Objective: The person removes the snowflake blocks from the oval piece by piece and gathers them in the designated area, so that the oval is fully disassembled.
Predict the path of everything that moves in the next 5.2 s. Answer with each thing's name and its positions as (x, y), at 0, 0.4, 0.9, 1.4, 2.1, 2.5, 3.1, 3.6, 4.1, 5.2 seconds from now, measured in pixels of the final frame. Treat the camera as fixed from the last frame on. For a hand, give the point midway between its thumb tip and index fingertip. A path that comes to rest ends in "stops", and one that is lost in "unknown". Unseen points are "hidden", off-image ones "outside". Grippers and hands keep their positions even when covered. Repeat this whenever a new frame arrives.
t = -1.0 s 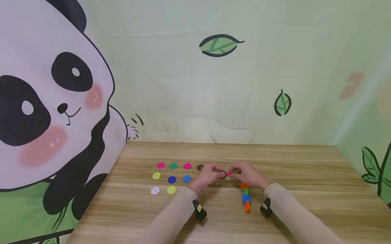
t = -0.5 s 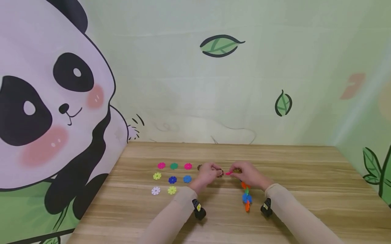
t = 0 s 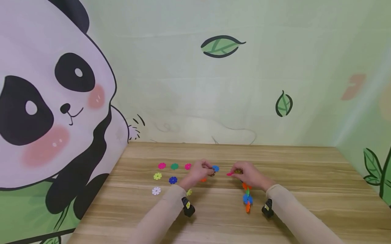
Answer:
brown snowflake block: (211, 173) (206, 174) (203, 179) (204, 187) (203, 192) stops
left hand: (209, 166) (204, 168) (202, 173) (202, 182) (200, 185) (203, 180) (217, 173) (222, 172) stops

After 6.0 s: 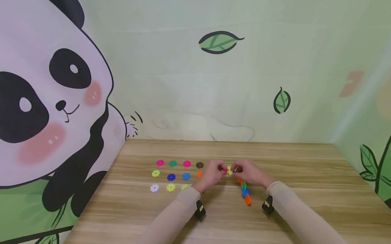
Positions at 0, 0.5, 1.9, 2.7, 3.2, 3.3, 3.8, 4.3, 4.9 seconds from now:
pink snowflake block: (224, 169) (221, 167) (208, 166) (217, 172) (217, 175) stops
left hand: (222, 168) (219, 165) (206, 163) (215, 168) (215, 171) (215, 171) (212, 172) (210, 168) (217, 167)

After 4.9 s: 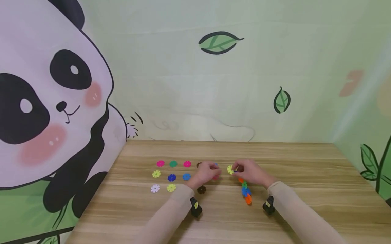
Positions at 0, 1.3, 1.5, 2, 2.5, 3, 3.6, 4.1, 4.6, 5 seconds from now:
yellow snowflake block: (230, 169) (228, 172) (228, 174) (226, 175) (225, 174) (225, 173) (222, 171) (215, 169) (212, 173) (211, 178)
orange snowflake block: (241, 180) (241, 171) stops
chain of green, blue and orange snowflake blocks: (247, 192) (249, 188) stops
left hand: (217, 167) (220, 168) (220, 170) (222, 170) (222, 168) (221, 168) (219, 166) (213, 164) (209, 168) (209, 174)

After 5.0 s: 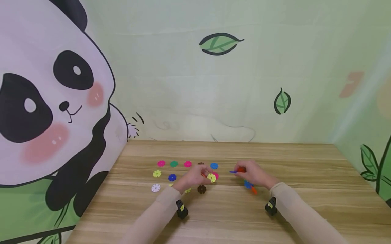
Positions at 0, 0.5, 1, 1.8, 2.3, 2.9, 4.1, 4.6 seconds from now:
yellow snowflake block: (211, 178) (214, 184) (215, 188) stops
dark blue snowflake block: (233, 172) (233, 172) (233, 172) (232, 172) (231, 172) (229, 173) (226, 171) (225, 170)
orange snowflake block: (241, 169) (240, 170) (241, 170) (239, 170) (238, 170) (237, 171) (232, 170) (231, 169)
chain of green, blue and orange snowflake blocks: (249, 185) (248, 185) (248, 186) (247, 185) (246, 184) (246, 184) (242, 179) (242, 179)
left hand: (209, 174) (211, 180) (212, 184) (214, 176) (220, 169) (223, 171) (220, 169) (223, 168)

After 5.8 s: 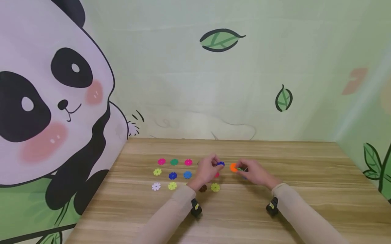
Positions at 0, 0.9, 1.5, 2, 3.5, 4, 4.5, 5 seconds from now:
dark blue snowflake block: (221, 165) (222, 166) (226, 170) (230, 172) stops
orange snowflake block: (234, 167) (242, 172) (241, 171) (240, 171) (231, 172) stops
chain of green, blue and orange snowflake blocks: (245, 171) (253, 177) (252, 177) (251, 177) (243, 174) (243, 172) stops
left hand: (218, 161) (218, 163) (221, 164) (219, 163) (225, 166) stops
right hand: (230, 167) (238, 171) (236, 170) (236, 171) (228, 171) stops

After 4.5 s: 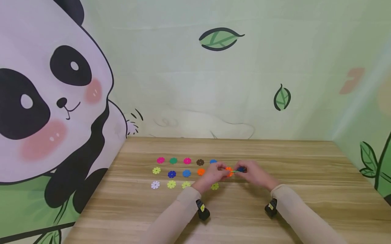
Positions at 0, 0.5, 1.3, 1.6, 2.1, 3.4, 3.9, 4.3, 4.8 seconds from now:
orange snowflake block: (229, 172) (228, 171) (224, 170) (222, 169) (221, 174) (228, 181) stops
left hand: (225, 167) (225, 167) (221, 166) (219, 164) (218, 171) (224, 178) (223, 173) (224, 169) (226, 168)

